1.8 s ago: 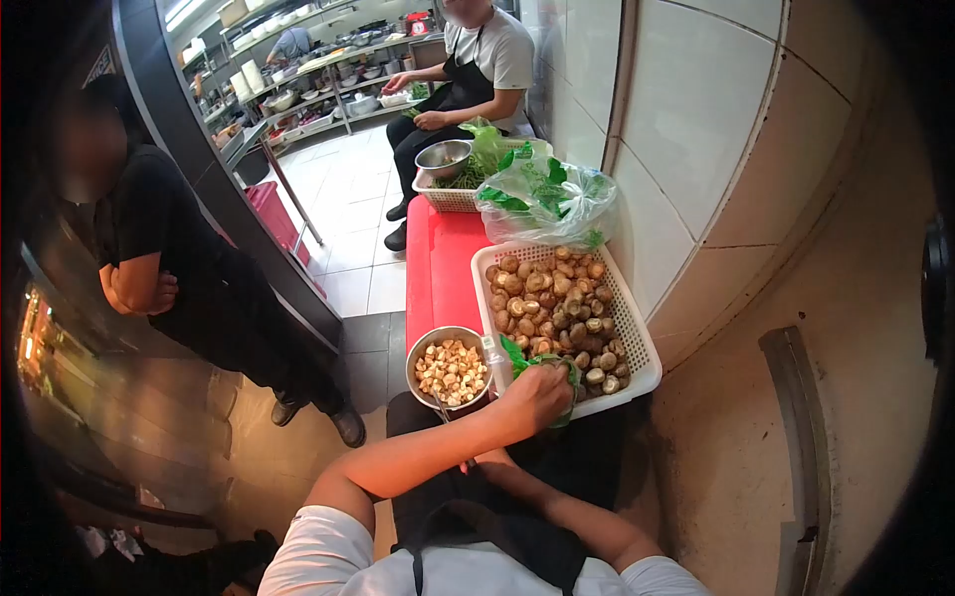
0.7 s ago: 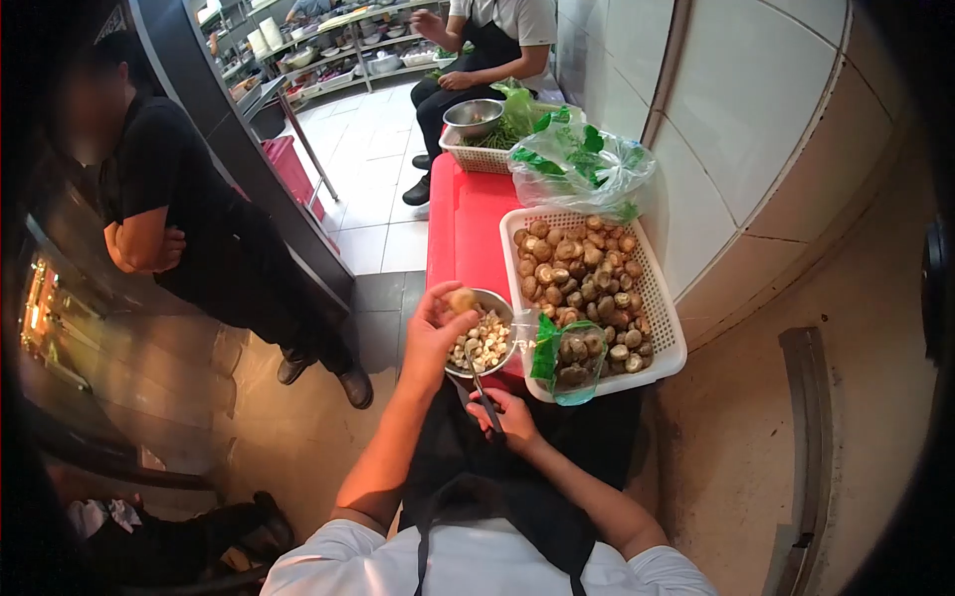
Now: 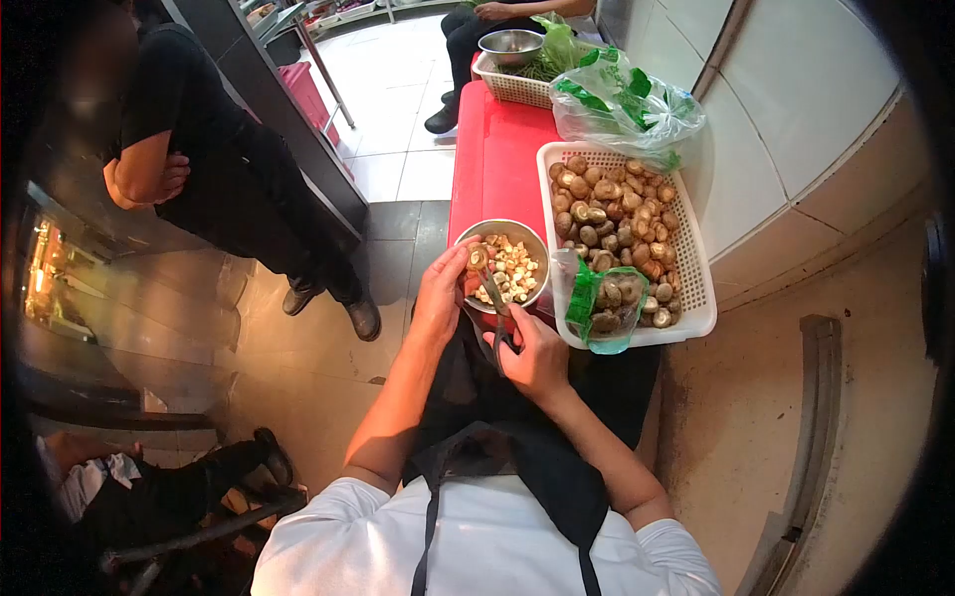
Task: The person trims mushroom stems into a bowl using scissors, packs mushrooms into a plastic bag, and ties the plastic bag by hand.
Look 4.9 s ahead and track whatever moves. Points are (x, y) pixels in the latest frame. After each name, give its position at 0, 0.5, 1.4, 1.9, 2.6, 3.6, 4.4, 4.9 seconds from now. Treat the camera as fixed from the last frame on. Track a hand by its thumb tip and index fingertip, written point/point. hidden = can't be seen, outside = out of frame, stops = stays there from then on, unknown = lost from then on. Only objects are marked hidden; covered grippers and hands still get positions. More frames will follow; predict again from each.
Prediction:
black-handled scissors: (500, 313) (496, 315) (504, 339) (495, 326) (519, 360) (517, 324) (499, 312) (495, 312)
small clear and green mushroom bag: (601, 301) (601, 301) (601, 301) (599, 275) (602, 297) stops
shiitake mushroom: hidden hidden hidden hidden (585, 279) (469, 253) (481, 269) (481, 269)
left hand: (463, 247)/(479, 238) (470, 264)/(483, 261) (546, 207)/(541, 201) (609, 315)/(611, 307) (580, 266)/(587, 256) (451, 249)/(467, 227) (465, 265)/(480, 250) (465, 265)/(479, 252)
right hand: (492, 338)/(512, 305) (494, 340)/(511, 306) (489, 340)/(488, 334) (503, 357)/(499, 344) (504, 354)/(504, 341) (503, 355)/(524, 317) (494, 346)/(514, 302) (494, 343)/(510, 303)

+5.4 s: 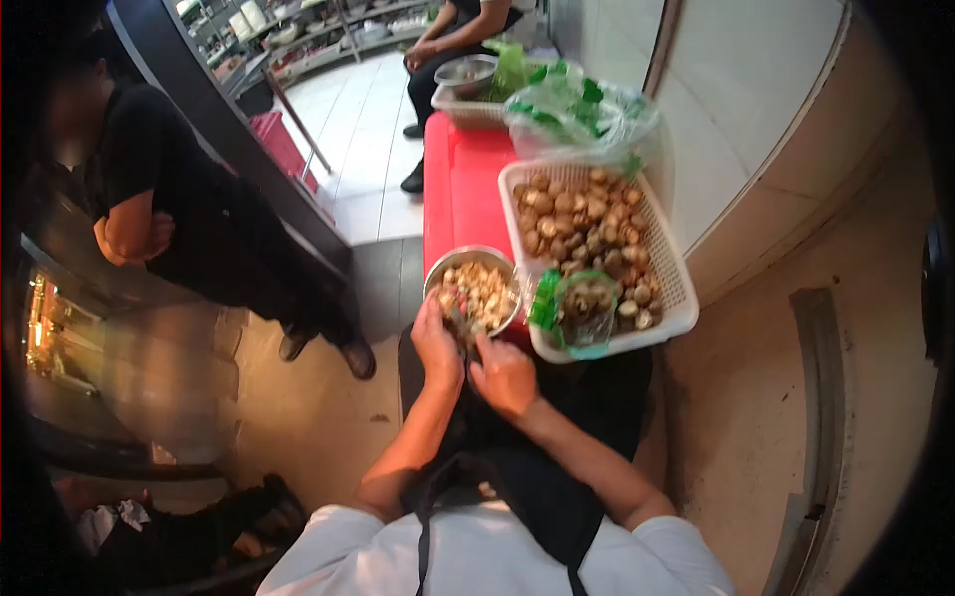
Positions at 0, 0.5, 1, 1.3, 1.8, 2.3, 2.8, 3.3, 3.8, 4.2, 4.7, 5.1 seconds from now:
black-handled scissors: (467, 341) (469, 337) (468, 341) (467, 341) (471, 336) (475, 347) (490, 371) (503, 386) (511, 393) (506, 395) (486, 371) (469, 332)
small clear and green mushroom bag: (575, 305) (575, 305) (575, 305) (575, 305) (575, 305) (575, 305) (575, 305) (575, 305) (570, 284) (578, 289) (573, 306) (573, 306)
shiitake mushroom: (446, 301) (448, 302) (445, 302) (449, 300) (452, 296) (454, 298) (451, 267) hidden hidden hidden hidden hidden
left hand: (429, 299)/(442, 284) (433, 299)/(446, 284) (431, 302)/(445, 290) (434, 295)/(443, 283) (437, 294)/(447, 280) (443, 296)/(448, 283) (453, 265)/(448, 250) (590, 295)/(595, 273) (577, 309)/(575, 307) (593, 301)/(602, 284) (434, 261)/(440, 248) (426, 263)/(436, 248)
right hand: (472, 368)/(480, 332) (471, 366)/(485, 333) (473, 369)/(482, 329) (473, 368)/(483, 331) (470, 358)/(486, 323) (460, 348)/(466, 341) (477, 381)/(475, 371) (493, 396)/(491, 380) (497, 399)/(495, 380) (493, 401)/(492, 378) (485, 393)/(493, 361) (462, 357)/(480, 324)

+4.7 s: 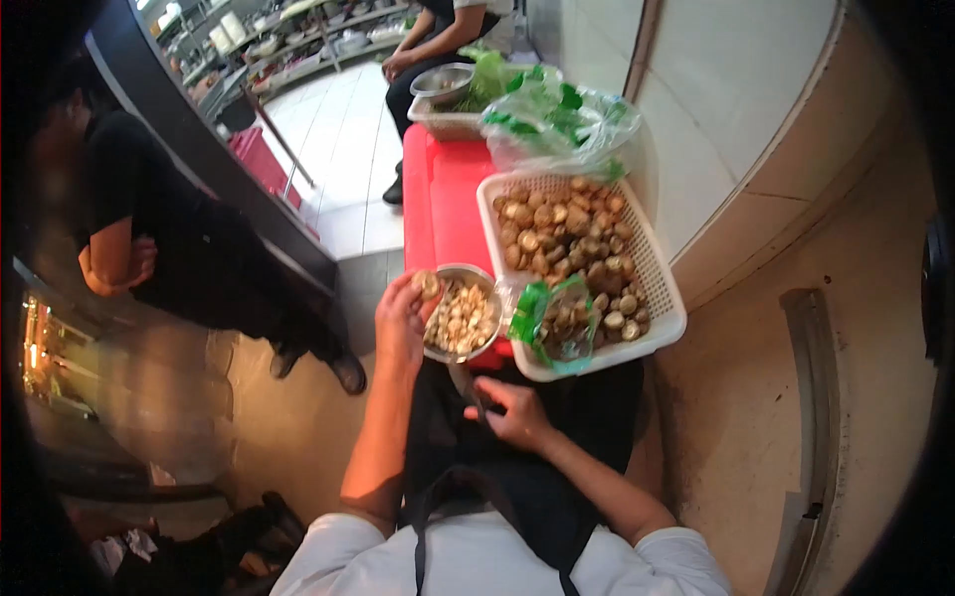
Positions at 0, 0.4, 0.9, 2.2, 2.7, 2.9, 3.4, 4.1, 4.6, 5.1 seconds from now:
black-handled scissors: (472, 392) (451, 356) (451, 351) (489, 396) (499, 412) (498, 411) (484, 396) (462, 364) (452, 349) (471, 363)
shiitake mushroom: (427, 285) (417, 287) (429, 305) hidden hidden hidden hidden hidden hidden hidden
left hand: (413, 285)/(418, 270) (404, 288)/(414, 271) (424, 308)/(427, 296) (583, 289)/(577, 280) (571, 328)/(574, 321) (561, 326)/(579, 307) (440, 308)/(435, 299) (427, 302)/(424, 277) (421, 310)/(422, 298) (410, 305)/(409, 292)
right hand: (472, 413)/(478, 381) (445, 382)/(462, 348) (446, 373)/(461, 339) (475, 398)/(473, 385) (480, 408)/(475, 391) (481, 410)/(477, 393) (474, 411)/(476, 384) (453, 388)/(467, 356) (452, 371)/(464, 340) (454, 366)/(450, 364)

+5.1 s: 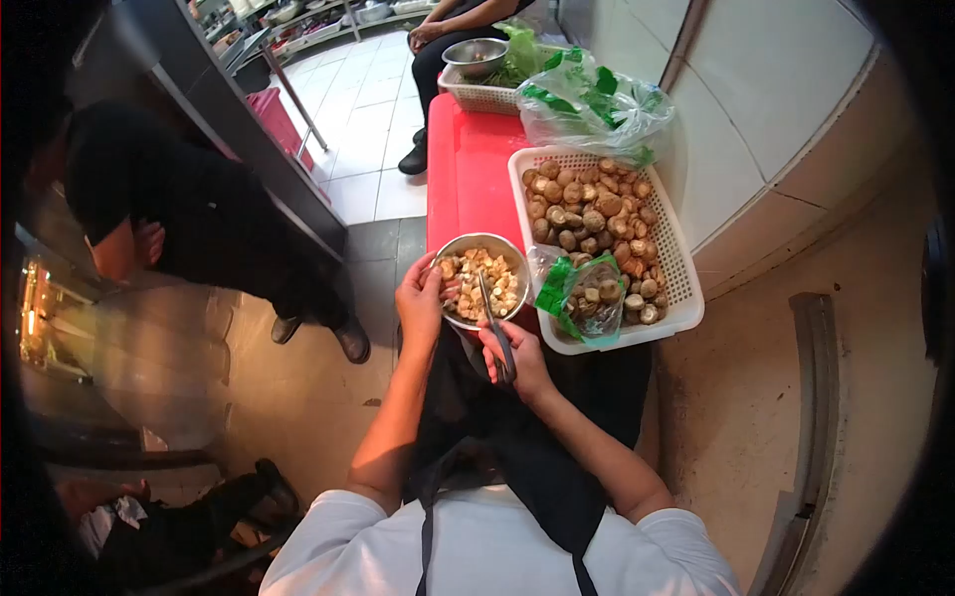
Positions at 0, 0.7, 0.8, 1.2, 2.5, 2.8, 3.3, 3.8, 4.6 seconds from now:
black-handled scissors: (497, 332) (507, 376) (508, 384) (510, 387) (506, 375) (507, 374) (494, 360) (477, 304) (480, 338)
small clear and green mushroom bag: (582, 297) (582, 297) (585, 288) (571, 279) (580, 293) stops
shiitake mushroom: hidden hidden hidden hidden (460, 278) (467, 276) (443, 269) (451, 249) (457, 274)
left hand: (436, 270)/(435, 257) (601, 284)/(597, 273) (596, 317)/(592, 313) (579, 315)/(571, 313) (463, 278)/(464, 270) (476, 276)/(472, 265) (431, 265)/(437, 257) (436, 254)/(447, 237) (459, 278)/(455, 259)
right hand: (480, 334)/(474, 332) (500, 391)/(501, 363) (494, 392)/(495, 364) (498, 399)/(497, 369) (498, 394)/(502, 364) (500, 392)/(504, 363) (481, 376)/(481, 348) (461, 336)/(483, 299) (471, 336)/(476, 328)

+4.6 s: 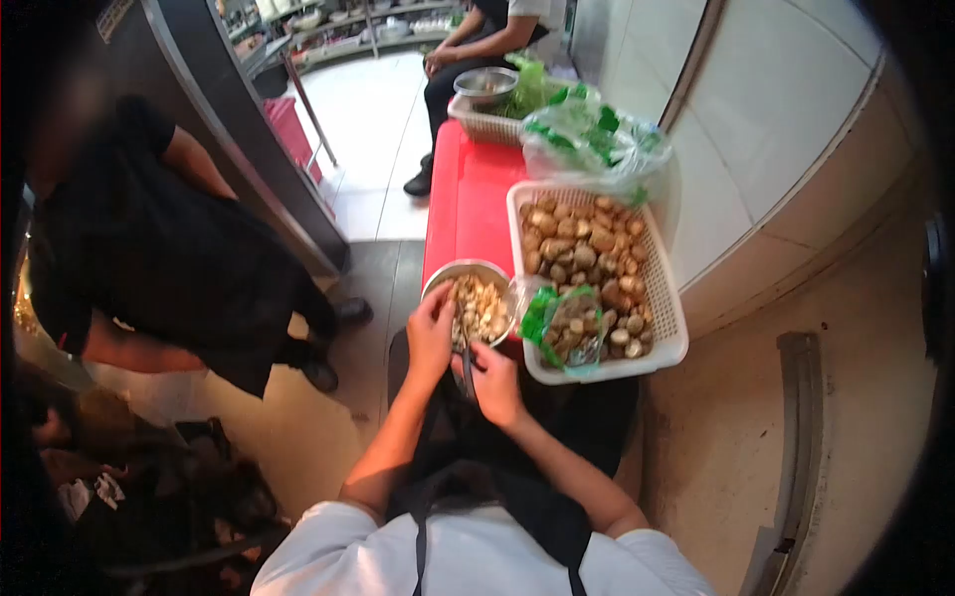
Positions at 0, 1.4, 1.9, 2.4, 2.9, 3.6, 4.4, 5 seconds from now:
black-handled scissors: (466, 361) (501, 414) (494, 408) (476, 360) (472, 351) (472, 347) (479, 350) (488, 383)
shiitake mushroom: hidden hidden (588, 325) (450, 291) (455, 296) (456, 307) (453, 309) hidden
left hand: (450, 302)/(448, 283) (570, 344)/(568, 341) (593, 333)/(602, 316) (434, 284)/(441, 279) (437, 303)/(445, 285) (449, 313)/(452, 297) (443, 304)/(449, 296) (582, 239)/(575, 218)
right hand: (456, 358)/(463, 351) (482, 403)/(482, 378) (476, 406)/(479, 383) (468, 387)/(484, 354) (463, 375)/(485, 345) (472, 368)/(483, 339) (471, 350)/(463, 353) (472, 367)/(467, 366)

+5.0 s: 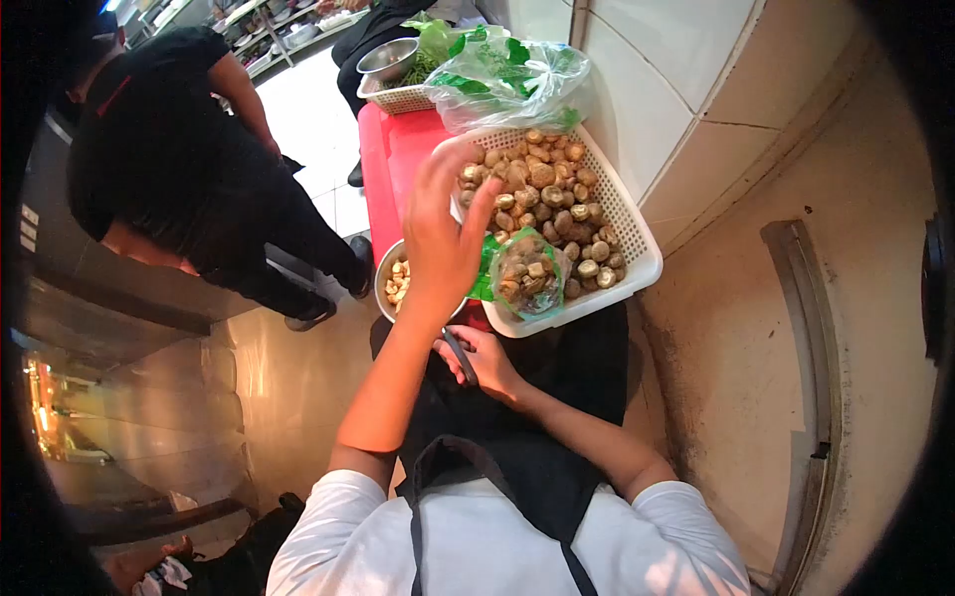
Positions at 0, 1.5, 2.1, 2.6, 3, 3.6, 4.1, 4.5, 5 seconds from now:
black-handled scissors: (458, 355) (458, 344) (438, 326) (437, 330) (446, 345) (450, 355) (447, 358) (468, 372) (465, 359)
small clear and green mushroom bag: (522, 273) (522, 273) (522, 273) (522, 273) (522, 273) (522, 273) (506, 258) (504, 262) (521, 274)
shiitake mushroom: hidden (406, 263) (408, 281) (412, 294) (410, 290) hidden hidden hidden hidden
left hand: (489, 183)/(477, 163) (413, 260)/(413, 246) (395, 284)/(402, 262) (401, 294)/(410, 278) (398, 287)/(404, 272) (463, 198)/(452, 183) (523, 292)/(519, 293) (513, 293)/(510, 293) (498, 257)/(493, 230)
right hand: (436, 343)/(434, 342) (443, 351)/(442, 339) (434, 357)/(447, 323) (438, 354)/(449, 318) (430, 348)/(439, 328) (433, 356)/(436, 349) (445, 367)/(441, 351) (451, 356)/(450, 337) (445, 356)/(446, 342)

